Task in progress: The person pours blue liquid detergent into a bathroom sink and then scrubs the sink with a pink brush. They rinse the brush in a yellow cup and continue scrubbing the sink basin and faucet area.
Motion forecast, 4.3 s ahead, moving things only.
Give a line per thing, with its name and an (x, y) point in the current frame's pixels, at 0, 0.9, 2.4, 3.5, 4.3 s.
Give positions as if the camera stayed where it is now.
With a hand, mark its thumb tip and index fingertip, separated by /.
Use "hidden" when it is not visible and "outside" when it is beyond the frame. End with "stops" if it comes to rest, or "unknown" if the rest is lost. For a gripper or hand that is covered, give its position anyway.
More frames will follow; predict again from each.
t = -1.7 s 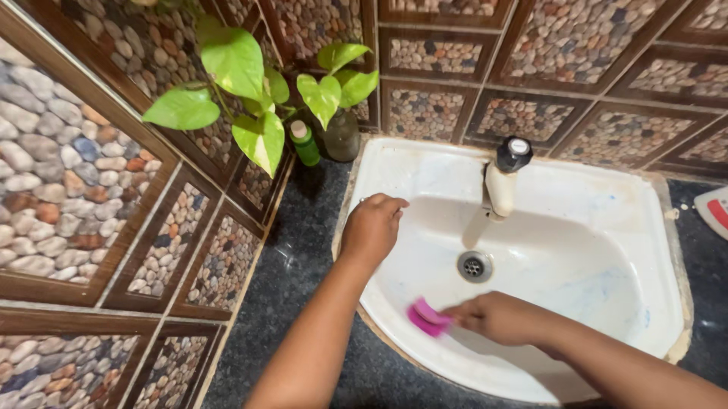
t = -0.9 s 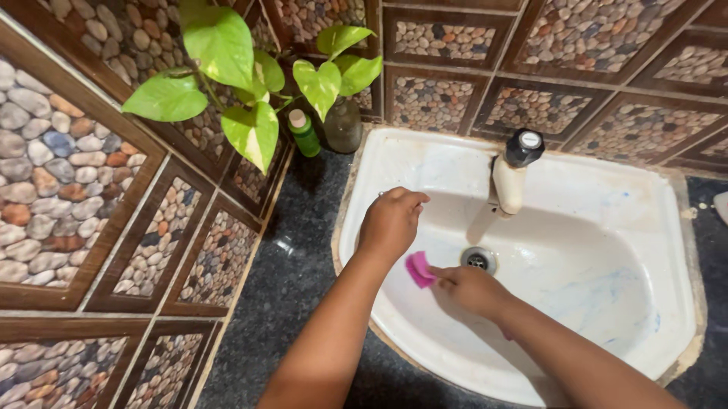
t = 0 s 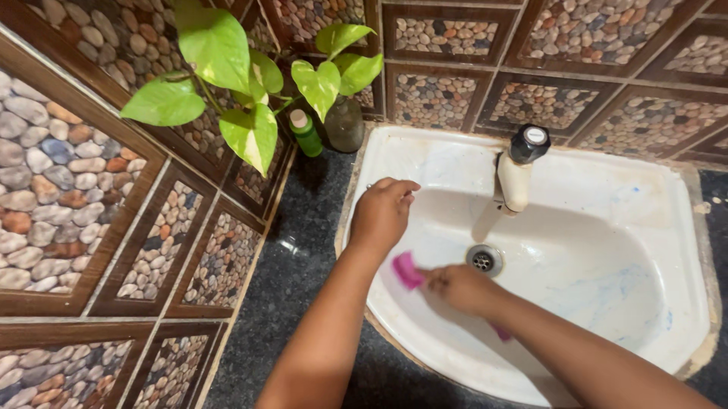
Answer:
pink scrub brush: (408, 270) (393, 246) (387, 173) (402, 175) (377, 134)
left hand: (410, 198)/(416, 189) (391, 211)/(396, 200) (374, 185)/(376, 177) (377, 186)/(379, 177) (382, 198)/(384, 189)
right hand: (437, 286)/(426, 277) (420, 264)/(406, 243) (406, 176)/(409, 172) (421, 179)/(414, 181) (389, 142)/(397, 145)

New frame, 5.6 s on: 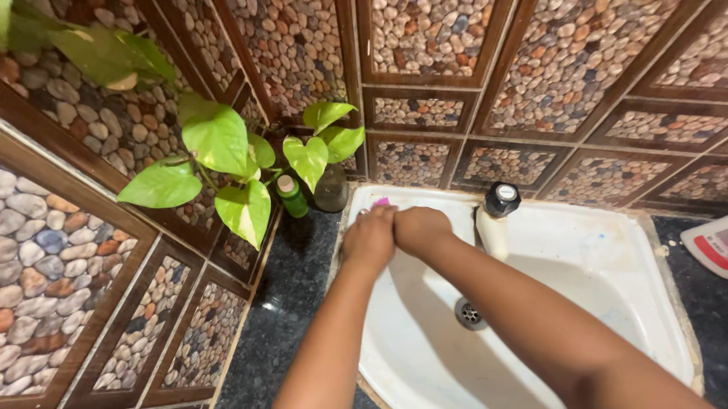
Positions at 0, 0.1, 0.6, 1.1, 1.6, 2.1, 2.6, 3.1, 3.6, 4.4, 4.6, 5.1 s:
pink scrub brush: (382, 204) (379, 198) (370, 204) (369, 219) (363, 262) (347, 256) (351, 304) (351, 310) (354, 326) (365, 358) (359, 352) (407, 380)
left hand: (384, 226)/(394, 209) (384, 224)/(388, 204) (377, 217)/(379, 214) (376, 234)/(378, 223) (311, 290)/(325, 263) (309, 295)/(320, 271) (320, 300)/(329, 276) (321, 313)/(332, 287) (316, 318)/(327, 291) (332, 280)/(341, 262) (330, 279)/(337, 262) (327, 289)/(333, 276)
right hand: (403, 228)/(402, 231) (397, 226)/(396, 225) (391, 226)/(393, 227) (390, 242)/(395, 248) (389, 277)/(397, 280) (368, 266)/(359, 254) (379, 327)/(360, 309) (375, 327)/(357, 309) (381, 343)/(362, 319) (393, 372)/(364, 348) (388, 364)/(362, 345) (432, 399)/(408, 372)

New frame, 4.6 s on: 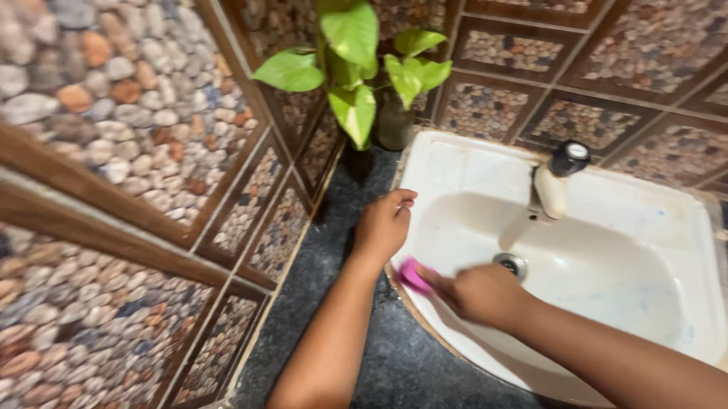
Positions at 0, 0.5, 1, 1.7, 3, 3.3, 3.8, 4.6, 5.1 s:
pink scrub brush: (415, 277) (455, 310) (425, 301) (414, 193) (450, 155) (451, 146) (464, 150) (460, 141) (485, 156)
left hand: (404, 206)/(411, 194) (401, 214)/(407, 204) (389, 223)/(399, 210) (361, 211)/(371, 207) (436, 205)/(444, 200) (426, 210)/(433, 207) (424, 217)/(431, 214) stops
right hand: (441, 292)/(419, 272) (477, 328)/(455, 304) (448, 314)/(436, 300) (431, 210)/(428, 203) (467, 171)/(460, 159) (461, 159)/(466, 167) (469, 163)/(476, 163) (465, 157)/(473, 161) (495, 164)/(503, 166)

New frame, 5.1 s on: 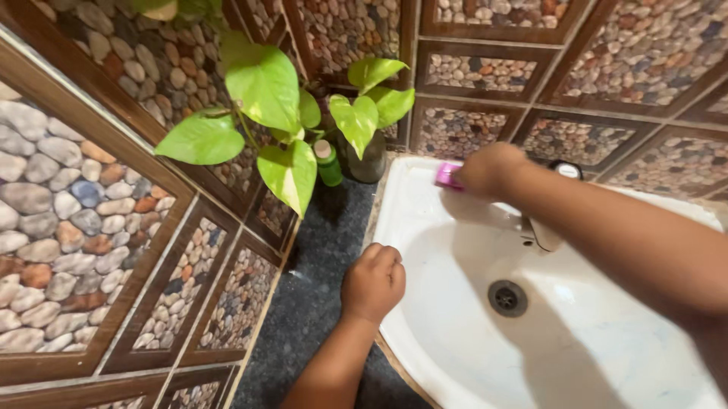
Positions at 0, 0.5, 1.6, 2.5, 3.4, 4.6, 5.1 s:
pink scrub brush: (449, 176) (425, 189) (406, 185) (395, 197) (419, 167) (405, 179) (409, 173)
left hand: (392, 258)/(396, 257) (394, 251)/(394, 248) (398, 241)/(400, 238) (396, 241)/(399, 239) (395, 243)/(396, 242) (398, 247)/(400, 245) (402, 251)/(404, 249)
right hand: (461, 185)/(470, 185) (436, 199)/(436, 196) (420, 205)/(422, 195) (417, 207)/(404, 185) (422, 188)/(432, 183) (420, 193)/(422, 191) (418, 176)/(424, 191)

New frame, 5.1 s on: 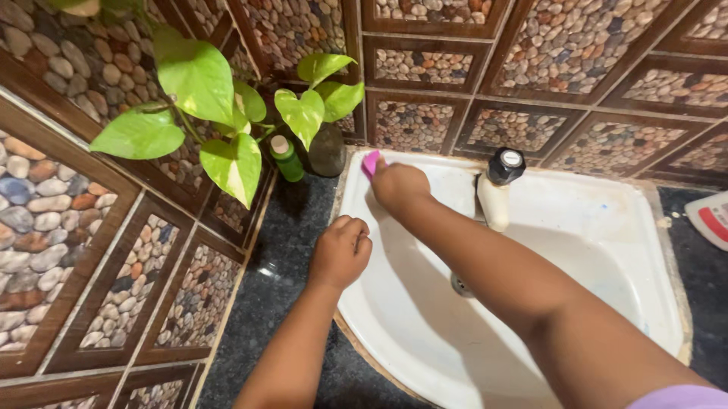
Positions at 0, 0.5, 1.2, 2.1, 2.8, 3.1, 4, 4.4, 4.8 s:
pink scrub brush: (372, 164) (415, 171) (438, 178) (433, 189) (430, 196) (422, 193) (419, 264) (442, 296) (445, 277)
right hand: (380, 166)/(388, 181) (424, 182)/(429, 181) (431, 188)/(440, 200) (436, 203)/(441, 203) (432, 216)/(442, 207) (442, 218)/(434, 193) (432, 278)/(425, 273) (464, 309)/(446, 296) (468, 302)/(464, 280)

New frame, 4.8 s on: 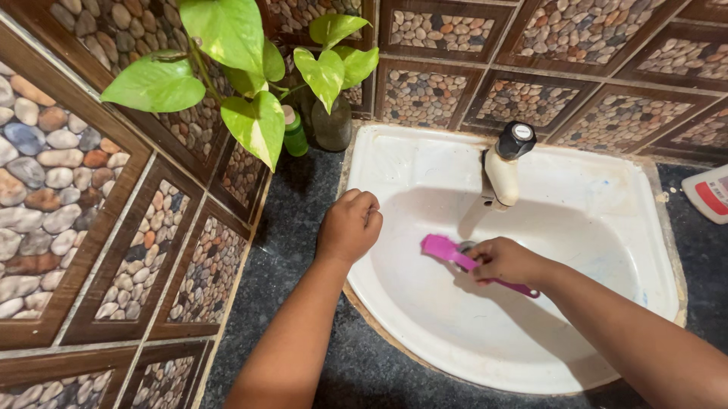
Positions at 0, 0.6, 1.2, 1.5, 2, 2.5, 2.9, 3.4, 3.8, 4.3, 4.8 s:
pink scrub brush: (450, 252) (455, 240) (420, 225) (456, 234) (422, 196) (437, 200) (449, 221) (444, 203) (452, 230) (447, 207) (452, 200)
right hand: (474, 275)/(469, 255) (480, 258)/(488, 267) (456, 247)/(470, 254) (479, 254)/(494, 260) (451, 228)/(467, 234) (467, 233)/(483, 241) (476, 251)/(488, 256) (476, 230)/(487, 239) (473, 245)/(487, 259) (478, 235)/(486, 244) (483, 226)/(492, 236)

